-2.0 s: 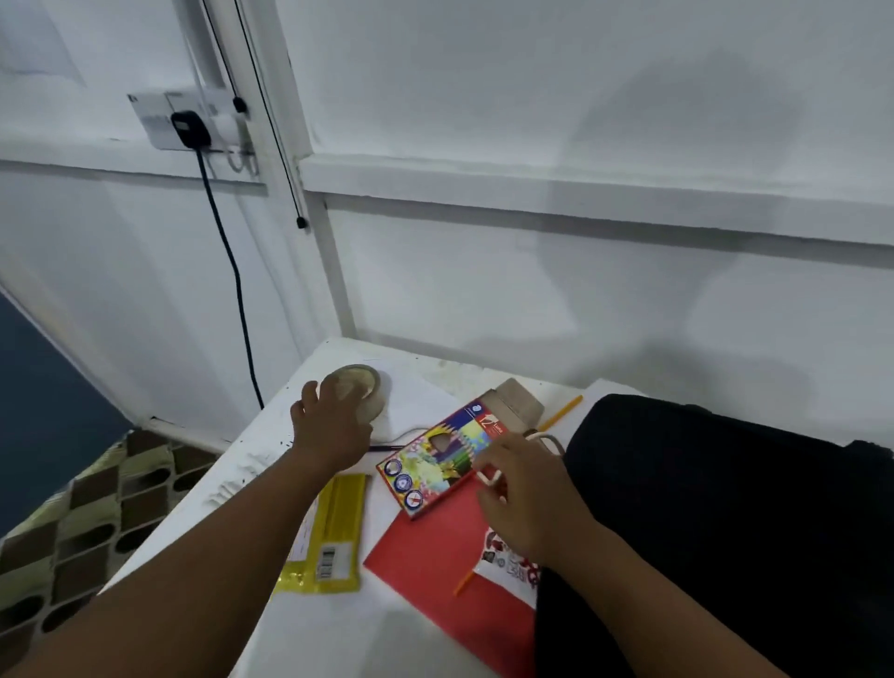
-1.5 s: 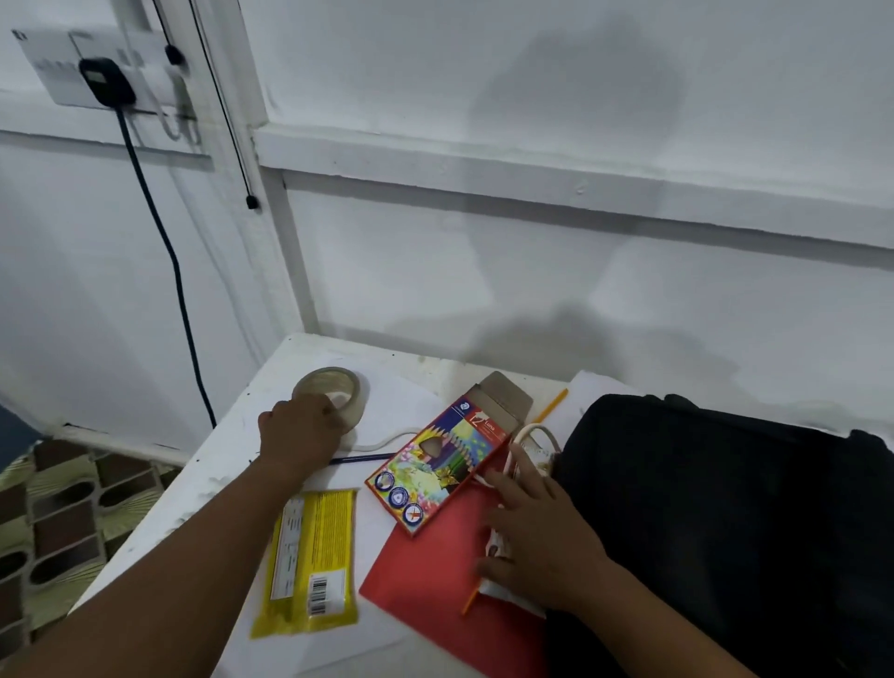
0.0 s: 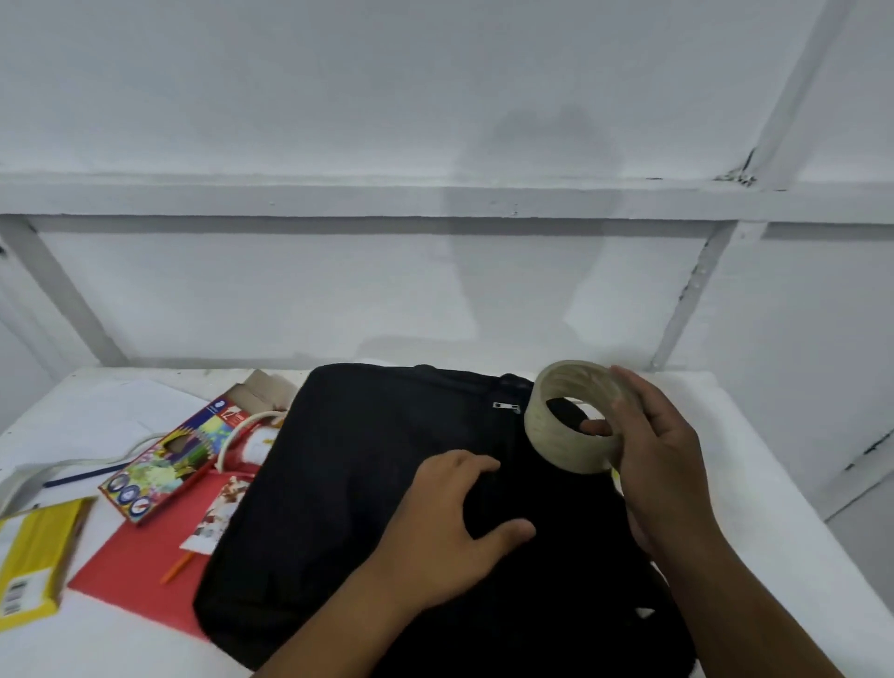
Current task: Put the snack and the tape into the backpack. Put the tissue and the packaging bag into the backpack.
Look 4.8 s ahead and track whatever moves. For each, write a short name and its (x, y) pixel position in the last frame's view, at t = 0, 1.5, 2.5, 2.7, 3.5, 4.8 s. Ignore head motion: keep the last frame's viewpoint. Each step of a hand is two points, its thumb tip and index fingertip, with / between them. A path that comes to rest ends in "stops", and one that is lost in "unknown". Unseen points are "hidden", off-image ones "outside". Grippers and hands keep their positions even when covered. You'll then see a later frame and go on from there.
roll of clear tape: (577, 417) (562, 511) (450, 593) (428, 588) hidden hidden
black backpack: (433, 524) (441, 543) (463, 547) (465, 547) (455, 555) (416, 485)
left hand: (532, 525)/(506, 456) (429, 502)/(375, 441) (395, 509)/(390, 435) (394, 506)/(391, 432) (436, 502)/(428, 452) (403, 370)/(385, 403)
right hand: (615, 388)/(606, 363) (582, 475)/(566, 448) (466, 630)/(464, 553) (447, 610)/(431, 520) (513, 479)/(491, 468) (414, 390)/(427, 394)

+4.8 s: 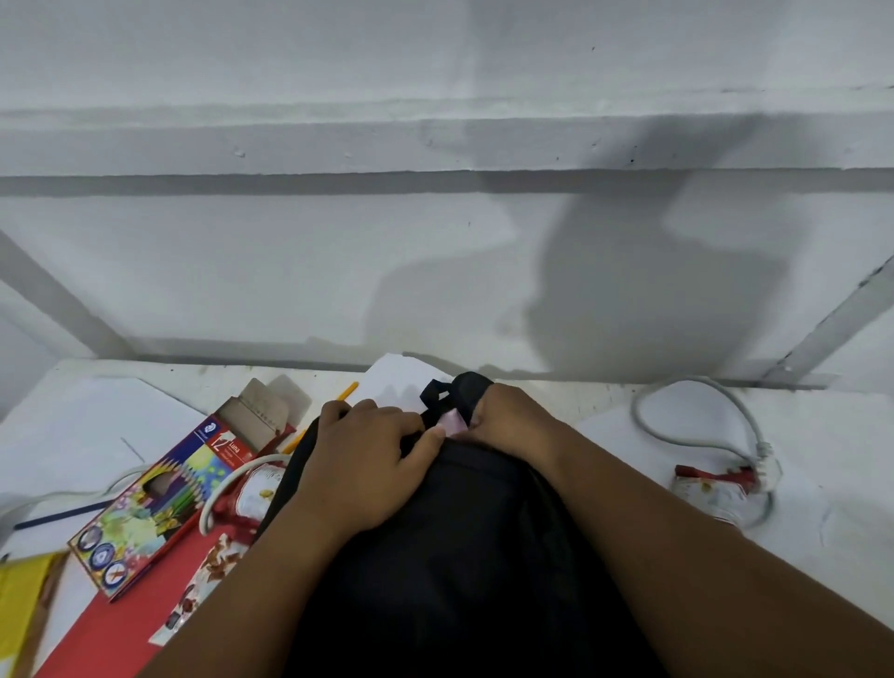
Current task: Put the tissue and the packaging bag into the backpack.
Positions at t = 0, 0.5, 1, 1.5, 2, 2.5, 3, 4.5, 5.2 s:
black backpack: (454, 559) (500, 551) (504, 621) outside outside outside outside outside outside
pink pack of wet tissues: (453, 424) (497, 413) (593, 418) (873, 652) outside outside outside (468, 546) hidden
left hand: (436, 423)/(412, 460) (462, 405)/(448, 366) (541, 428)/(540, 380) (751, 607)/(693, 518) outside outside/(466, 655) outside/(440, 618) (386, 652)/(388, 573) (393, 661)/(380, 576)
right hand: (452, 423)/(470, 430) (514, 425)/(518, 411) (651, 402)/(669, 372) outside outside outside outside (482, 584)/(478, 534) (439, 622)/(413, 503)

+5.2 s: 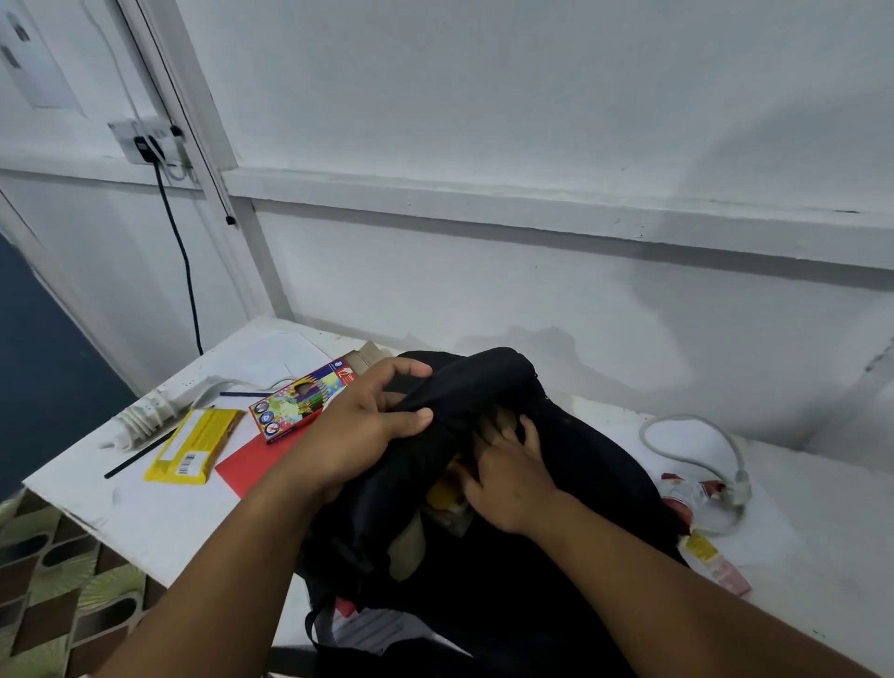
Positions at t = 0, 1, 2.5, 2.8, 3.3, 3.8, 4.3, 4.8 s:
black backpack: (489, 524) (466, 535) (469, 540) (457, 533) (469, 532) (467, 525) (471, 530) (475, 543)
white, pink and yellow snack packet: (714, 563) (714, 563) (539, 542) (502, 521) (502, 547) stops
red peanut packet: (684, 500) (684, 500) (684, 500) (684, 500) (683, 497) (682, 495) (686, 441) (551, 554)
left hand: (427, 417)/(432, 376) (609, 570)/(619, 540) (501, 457)/(489, 416) (482, 453)/(476, 412) (480, 465)/(512, 470) (501, 467)/(511, 499) (495, 484)/(513, 482) (484, 472)/(504, 453)
right hand: (451, 461)/(453, 410) (726, 608)/(723, 579) (524, 546)/(543, 485) (523, 504)/(538, 482) (643, 485)/(637, 473) (663, 495)/(697, 487) (672, 462)/(731, 416) (557, 574)/(572, 514)

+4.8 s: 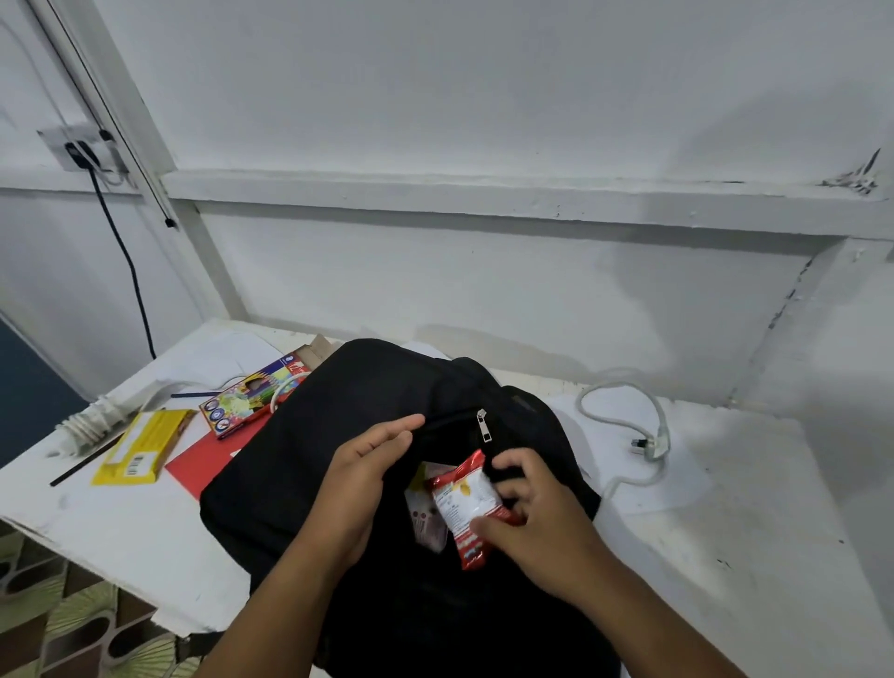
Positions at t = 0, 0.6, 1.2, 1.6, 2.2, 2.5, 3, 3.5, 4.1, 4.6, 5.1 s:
black backpack: (412, 510) (405, 501) (401, 500) (415, 489) stops
red peanut packet: (468, 507) (430, 477) hidden hidden hidden hidden hidden hidden hidden hidden hidden
white, pink and yellow snack packet: hidden hidden hidden hidden (252, 446) (252, 446) (251, 444) (229, 390) (429, 397) (823, 545) (819, 575)
yellow snack packet: (143, 447) (143, 447) (143, 447) (143, 447) (143, 447) (143, 447) (140, 448) (132, 444) (318, 371) (664, 523) (696, 578)
left hand: (407, 439)/(425, 421) (402, 430)/(424, 416) (402, 426)/(429, 421) (409, 465)/(432, 445) (192, 465)/(196, 459) (159, 468)/(151, 450) (150, 475)/(129, 459) (122, 470)/(122, 456) (309, 408)/(304, 375) (668, 584)/(657, 499) (683, 589)/(665, 536)
right hand: (473, 525)/(487, 470) (441, 481)/(443, 466) (436, 504)/(408, 469) (489, 480)/(468, 459) (276, 458)/(256, 445) (211, 443)/(216, 422) (251, 447)/(257, 429) (238, 388)/(228, 367) (436, 392)/(453, 367) (845, 544)/(884, 527) (838, 564)/(861, 548)

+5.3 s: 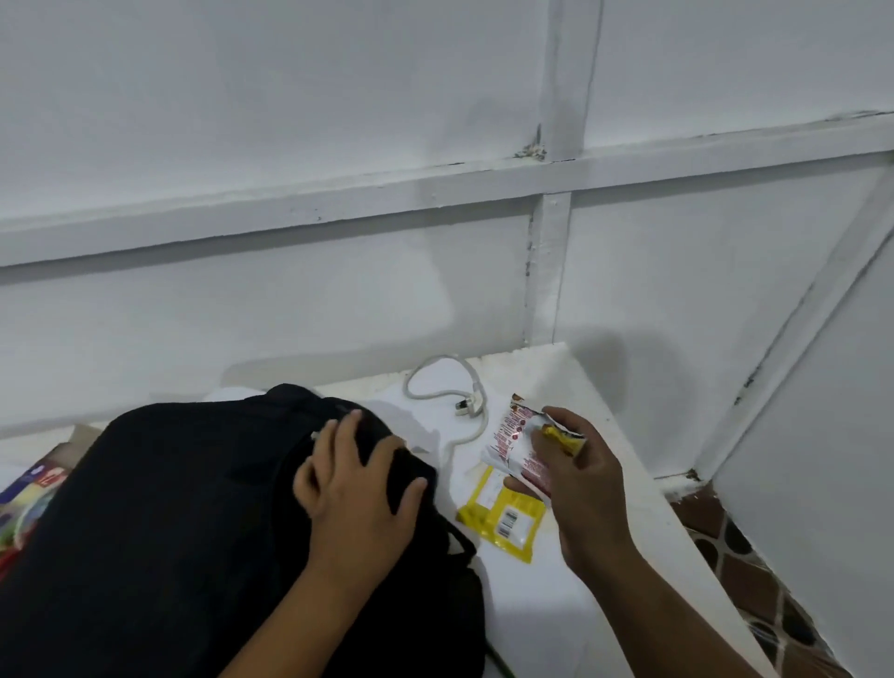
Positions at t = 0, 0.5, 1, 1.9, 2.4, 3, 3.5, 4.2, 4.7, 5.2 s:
black backpack: (244, 552) (244, 570) (224, 572) (243, 561) (241, 563) (228, 584) (218, 582) (225, 569) (237, 570) (208, 561)
white, pink and yellow snack packet: (531, 445) (326, 516) (257, 519) hidden hidden hidden hidden hidden hidden hidden
yellow snack packet: (503, 513) (503, 513) (503, 513) (498, 494) (459, 459) (274, 549) (251, 543) (221, 535) hidden hidden
left hand: (419, 487)/(400, 451) (242, 485)/(231, 477) (222, 465)/(209, 458) (278, 522)/(279, 498) (274, 523)/(279, 500) (207, 495)/(215, 479) (188, 486)/(195, 469) (196, 492)/(203, 476) (141, 536)/(141, 511) (10, 554)/(21, 556)
right hand: (537, 435)/(541, 414) (323, 489)/(336, 489) (257, 523)/(250, 503) (475, 515)/(536, 486) (444, 502)/(489, 448) (321, 551)/(311, 507) (294, 541)/(268, 499) (219, 568)/(220, 533) (263, 546)/(225, 528) (109, 511)/(89, 501)

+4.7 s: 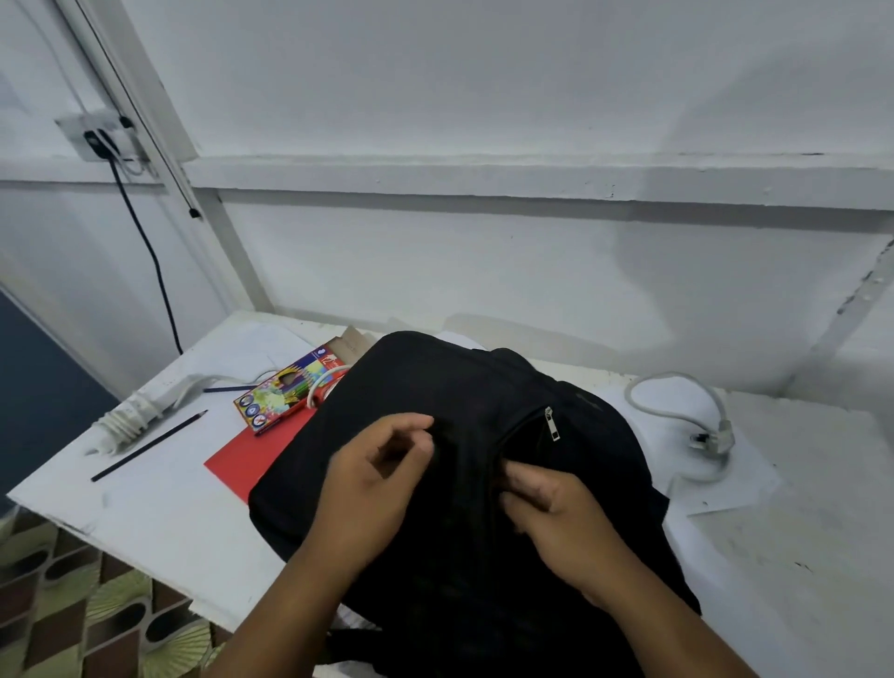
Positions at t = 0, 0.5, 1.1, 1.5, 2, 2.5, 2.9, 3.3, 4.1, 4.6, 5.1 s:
black backpack: (468, 503) (446, 483) (446, 483) (446, 483) (446, 483) (446, 483) (457, 507) (453, 500) (442, 507) (455, 510) (470, 517)
red peanut packet: hidden (329, 390) (329, 390) (335, 370) (321, 343) (515, 406) (609, 502) (531, 452) hidden hidden hidden
left hand: (427, 445)/(433, 426) (335, 415)/(327, 415) (334, 406)/(358, 383) (343, 379)/(355, 361) (323, 331)/(344, 329) (487, 420)/(496, 384) (513, 456)/(511, 430) (504, 434)/(492, 405) (487, 479)/(511, 470) (511, 504)/(533, 495) (671, 640)/(574, 460)
right hand: (501, 496)/(476, 465) (411, 415)/(401, 401) (346, 421)/(375, 382) (347, 421)/(375, 380) (363, 394)/(381, 368) (533, 400)/(542, 383) (622, 479)/(647, 461) (508, 454)/(540, 446) (568, 469)/(540, 467) (612, 545)/(647, 529) (591, 464)/(575, 454)

